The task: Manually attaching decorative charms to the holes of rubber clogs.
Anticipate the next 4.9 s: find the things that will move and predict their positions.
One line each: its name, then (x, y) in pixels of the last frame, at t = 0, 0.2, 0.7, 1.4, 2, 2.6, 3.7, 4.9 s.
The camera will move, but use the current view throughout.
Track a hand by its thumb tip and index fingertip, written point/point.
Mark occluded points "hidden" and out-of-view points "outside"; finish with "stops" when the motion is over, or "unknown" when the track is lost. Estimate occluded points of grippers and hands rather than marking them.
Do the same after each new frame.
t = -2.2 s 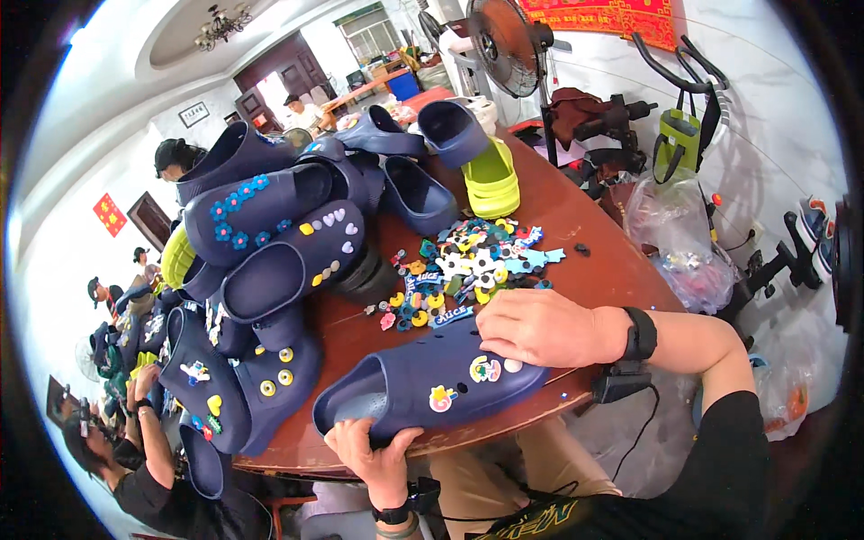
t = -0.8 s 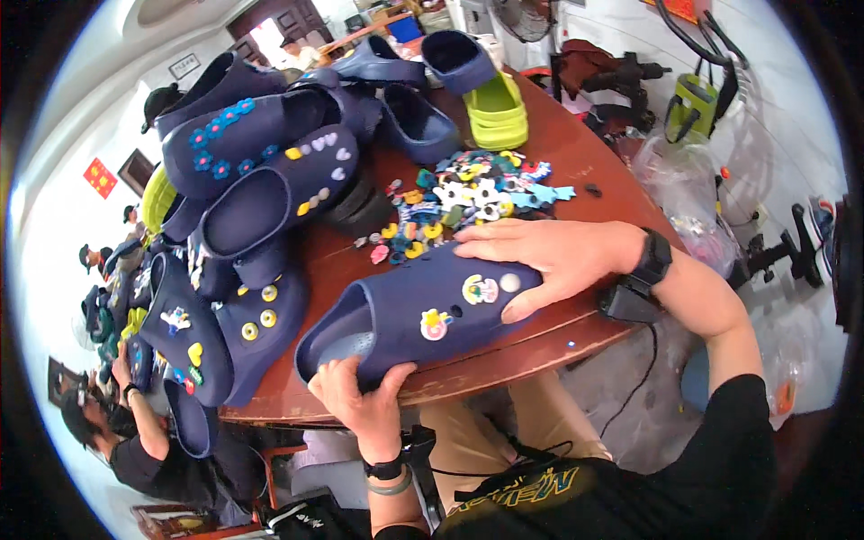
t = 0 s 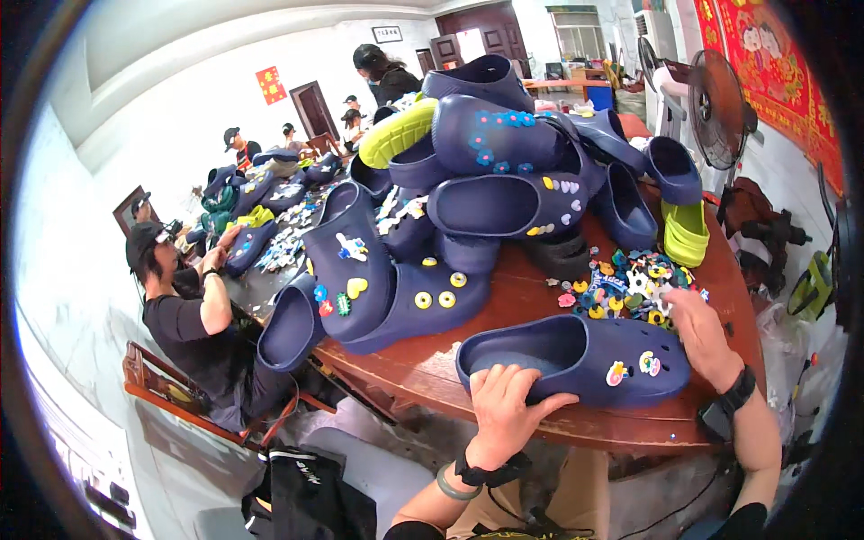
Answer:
navy rubber clog: (578, 360) (563, 363) (566, 364) (574, 358) (574, 354) (563, 354) (596, 331) (564, 356)
green and white cartoon charm: (649, 363) (649, 363) (653, 373) (657, 316) (677, 339) stops
left hand: (570, 395)/(539, 380) (568, 399)/(535, 383) (569, 400)/(538, 383) (554, 397)/(525, 380) (557, 369)/(541, 371) (608, 360)/(583, 367) (651, 341)/(645, 342) (607, 367)/(575, 379)
right hand: (670, 324)/(666, 307) (630, 396)/(625, 342) (637, 378)/(653, 369) (656, 323)/(666, 318) (584, 393)/(592, 328) (624, 367)/(622, 333) (657, 352)/(663, 355) (622, 389)/(624, 369)

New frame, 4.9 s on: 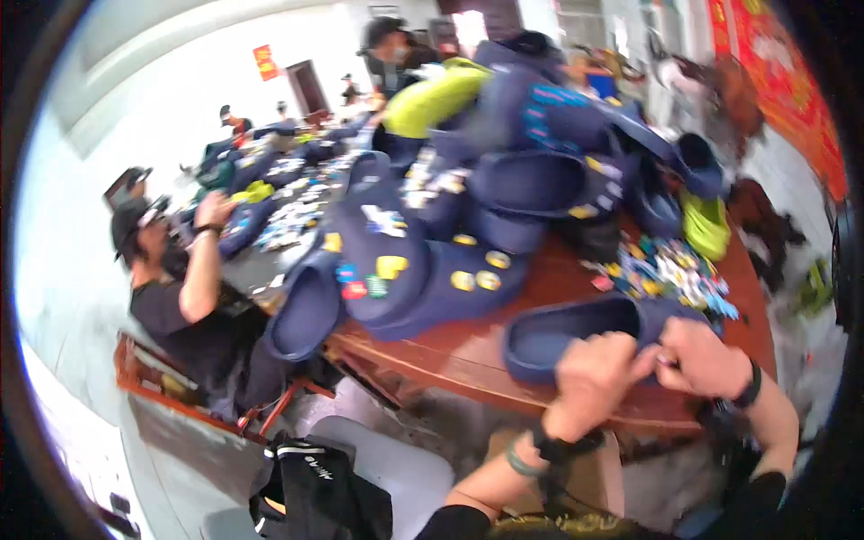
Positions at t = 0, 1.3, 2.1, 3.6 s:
navy rubber clog: (607, 337) (631, 328) (618, 337) (651, 329)
left hand: (651, 347)/(623, 359) (622, 336)/(593, 342) (627, 334)/(598, 354) (621, 331)/(622, 329)
right hand: (659, 369)/(665, 348) (639, 372)/(643, 360) (650, 351)/(660, 332) (622, 351)/(644, 329)

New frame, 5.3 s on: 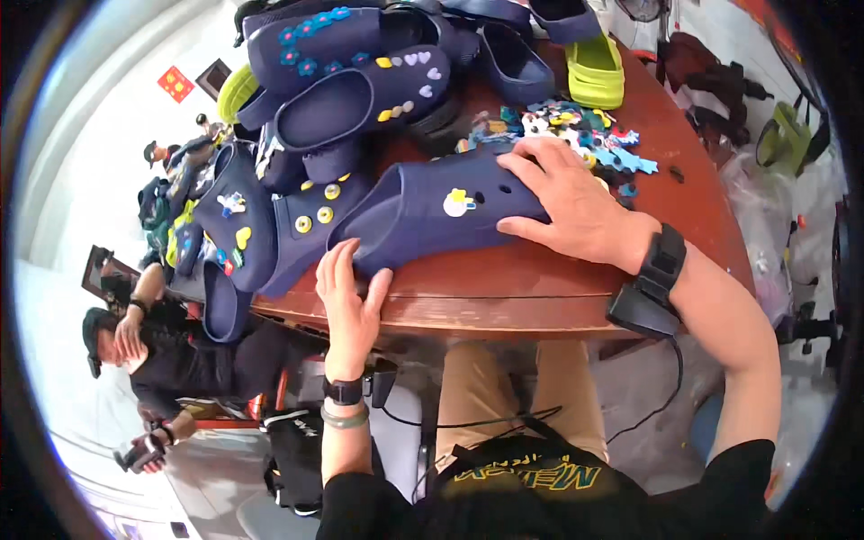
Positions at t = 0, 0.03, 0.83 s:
navy rubber clog: (443, 209) (442, 210) (425, 214)
left hand: (379, 273)/(353, 242) (382, 277)/(356, 246) (388, 280)/(358, 272)
right hand: (507, 225)/(512, 163) (506, 224)/(511, 163) (581, 166)/(573, 135)

